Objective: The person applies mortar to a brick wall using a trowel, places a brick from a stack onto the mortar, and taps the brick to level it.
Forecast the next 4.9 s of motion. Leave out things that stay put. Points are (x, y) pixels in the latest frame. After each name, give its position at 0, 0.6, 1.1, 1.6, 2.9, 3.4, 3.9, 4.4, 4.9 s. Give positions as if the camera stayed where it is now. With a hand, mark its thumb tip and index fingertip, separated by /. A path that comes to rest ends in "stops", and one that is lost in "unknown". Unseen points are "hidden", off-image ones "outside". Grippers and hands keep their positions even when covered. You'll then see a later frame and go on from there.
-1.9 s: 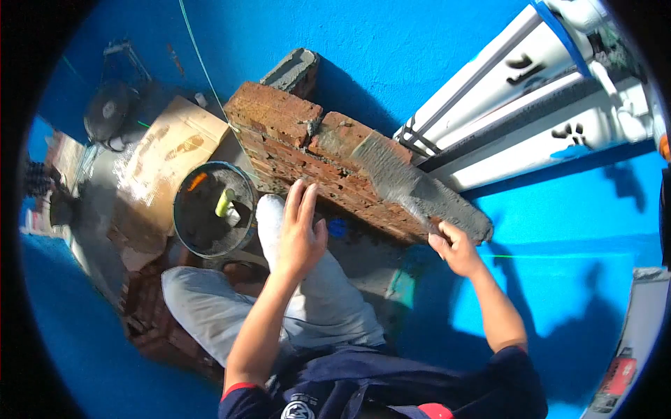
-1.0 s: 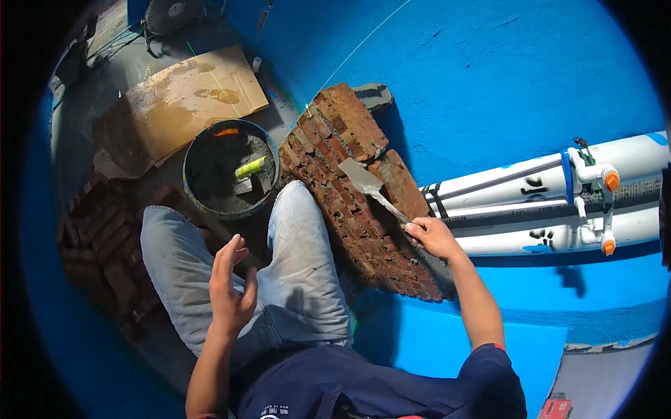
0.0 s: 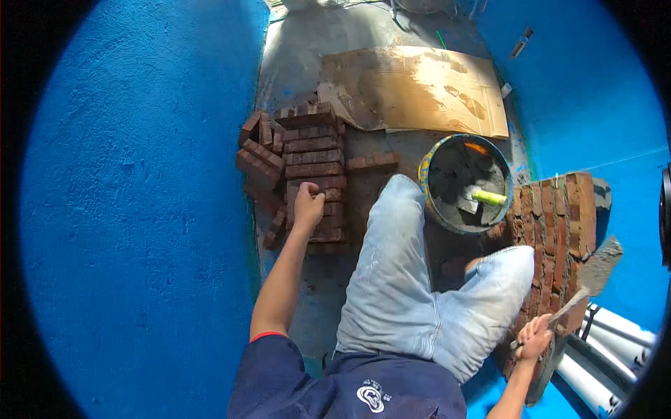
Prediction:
metal brick trowel: (582, 293) (561, 271) (539, 288) (518, 276) (553, 363) (558, 364) (513, 414) (507, 405) (541, 400)
orange-red whole brick: (305, 115) (321, 104) (330, 116) (308, 115) (513, 298) (582, 330) (569, 399) (561, 374) (561, 369)
left hand: (325, 191)/(317, 187) (303, 138)/(294, 116) (304, 137)/(301, 118) (239, 112)/(322, 83) (502, 251)/(521, 254) (604, 291)/(596, 290) (549, 373)/(575, 368) (539, 353)/(563, 360) (557, 342)/(576, 333)
right hand: (549, 317)/(537, 331) (536, 301)/(533, 316) (511, 323)/(509, 334) (497, 300)/(491, 313) (544, 361)/(533, 360) (538, 374)/(524, 376) (486, 418)/(478, 415) (479, 414)/(471, 411) (508, 417)/(517, 414)

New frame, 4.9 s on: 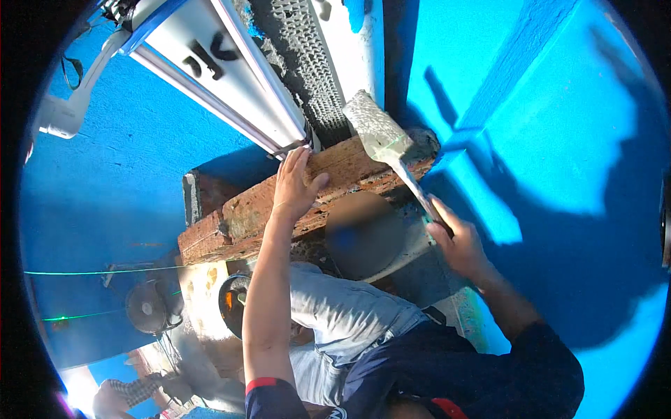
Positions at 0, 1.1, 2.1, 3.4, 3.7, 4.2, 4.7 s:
metal brick trowel: (398, 166) (331, 182) (384, 135) (386, 139) (391, 128) (374, 116) (371, 139)
left hand: (326, 177)/(308, 148) (306, 209)/(298, 192) (300, 285)/(284, 270) (312, 218)/(310, 187) (372, 268)/(374, 251) (383, 284)/(383, 272) (356, 300)/(352, 289)
right hand: (430, 224)/(433, 195) (384, 220)/(379, 204) (427, 153)/(448, 169) (426, 154)/(451, 176) (437, 146)/(459, 171) (422, 127)/(428, 134) (421, 161)/(424, 172)

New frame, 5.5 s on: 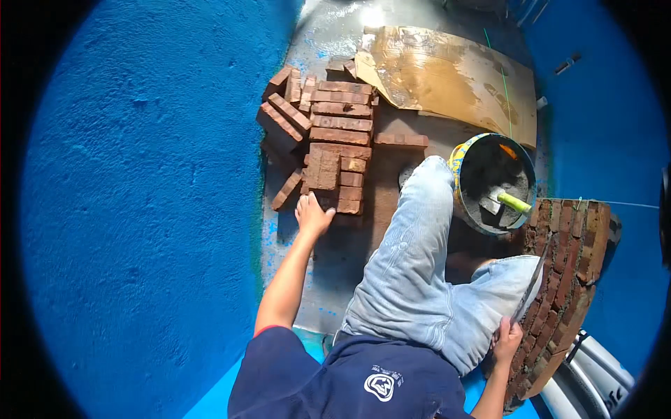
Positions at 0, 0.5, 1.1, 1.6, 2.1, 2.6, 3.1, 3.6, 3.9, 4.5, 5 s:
metal brick trowel: (533, 281) (512, 283) (588, 351) (604, 333) (615, 341) (603, 394) (630, 329) (646, 324) (628, 331) (605, 340) hidden
broken half brick: (323, 169) (309, 159) (582, 244) (612, 309) (618, 294) (616, 296) (620, 311) (611, 330) (628, 294) (633, 283) (622, 299)
left hand: (331, 212)/(308, 191) (327, 173)/(307, 161) (571, 237)/(569, 226) (608, 313)/(608, 301) (613, 293)/(611, 284) (614, 294)/(610, 287) (596, 316)/(636, 285) (605, 335)/(611, 310) (615, 287)/(631, 276) (623, 274)/(635, 270) (624, 302)/(624, 275)
right hand: (506, 318)/(501, 329) (488, 322)/(485, 332) (546, 386)/(533, 379) (566, 371)/(554, 368) (581, 388)/(570, 386) (583, 384)/(570, 383) (593, 361)/(575, 359) (609, 350)/(594, 355) (595, 371)/(582, 371) (579, 367)/(568, 365) (583, 414)/(573, 407)

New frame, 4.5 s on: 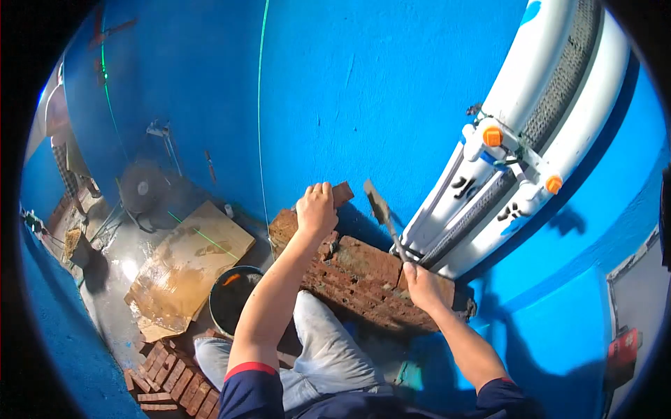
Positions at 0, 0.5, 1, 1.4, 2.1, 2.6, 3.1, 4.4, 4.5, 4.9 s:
metal brick trowel: (389, 225) (429, 192) (408, 198) (410, 244) (411, 248) (429, 321) (428, 365) (463, 354) (478, 338) (481, 310)
broken half brick: (337, 196) (336, 219) (340, 224) (345, 227) (344, 240) (381, 312) (451, 312) (460, 300) stops
left hand: (329, 206)/(326, 193) (338, 217)/(324, 209) (344, 218)/(326, 208) (349, 227)/(328, 211) (337, 238)/(332, 229) (366, 306)/(392, 314) (444, 300)/(449, 306) (449, 311)/(463, 279) (456, 301)/(460, 271) (448, 309)/(457, 283)
right hand: (406, 259)/(407, 268) (438, 262)/(432, 272) (434, 255)/(433, 266) (425, 272)/(428, 274) (427, 288)/(427, 297) (423, 356)/(418, 369) (419, 395)/(411, 409) (455, 388)/(449, 391) (467, 376)/(465, 370) (473, 340)/(483, 327)

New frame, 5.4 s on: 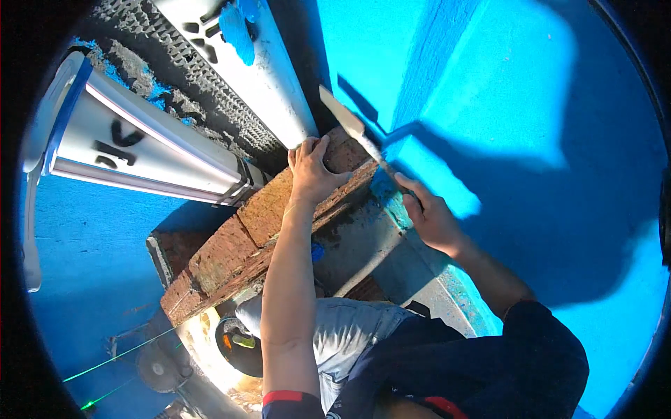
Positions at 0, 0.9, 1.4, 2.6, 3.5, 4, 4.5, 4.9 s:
metal brick trowel: (367, 145) (362, 155) (363, 152) (408, 196) (392, 208) (367, 230) (415, 170) (342, 224)
left hand: (347, 176)/(325, 137) (346, 179)/(325, 138) (346, 180)/(325, 137) (368, 272)/(374, 258) (332, 319)/(330, 307) (326, 324)/(325, 313) (328, 328)/(325, 318) (331, 335)/(333, 329)
right hand: (404, 199)/(399, 178) (401, 202)/(394, 185) (401, 199)/(393, 180) (423, 233)/(425, 240) (415, 243)/(421, 259) (401, 263)/(406, 280) (433, 220)/(435, 231) (388, 282)/(399, 284)

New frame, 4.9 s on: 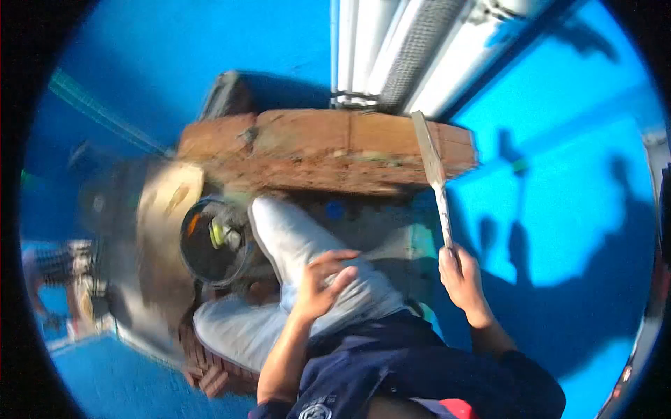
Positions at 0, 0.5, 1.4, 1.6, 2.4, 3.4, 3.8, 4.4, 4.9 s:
metal brick trowel: (438, 186) (197, 310) (212, 246) (232, 237) (257, 227) (264, 238) (253, 251) (266, 260) (236, 262)
red-brown whole brick: hidden hidden (253, 375) (253, 375) (266, 374) (264, 367) (257, 369) (254, 374) (220, 361)
left hand: (355, 272)/(356, 270) (217, 305)/(213, 293) (216, 342)/(217, 338) (278, 355)/(280, 354) (263, 360)/(287, 355) (255, 356)/(267, 376) (268, 346)/(255, 363) (262, 361)/(257, 355) (224, 378)/(214, 374)
right hand: (442, 253)/(441, 264) (273, 319)/(282, 307) (241, 257)/(251, 253) (265, 252)/(275, 248) (308, 244)/(314, 235) (309, 260)/(320, 253) (291, 271)/(301, 269) (299, 285)/(314, 278) (280, 291)/(298, 287)

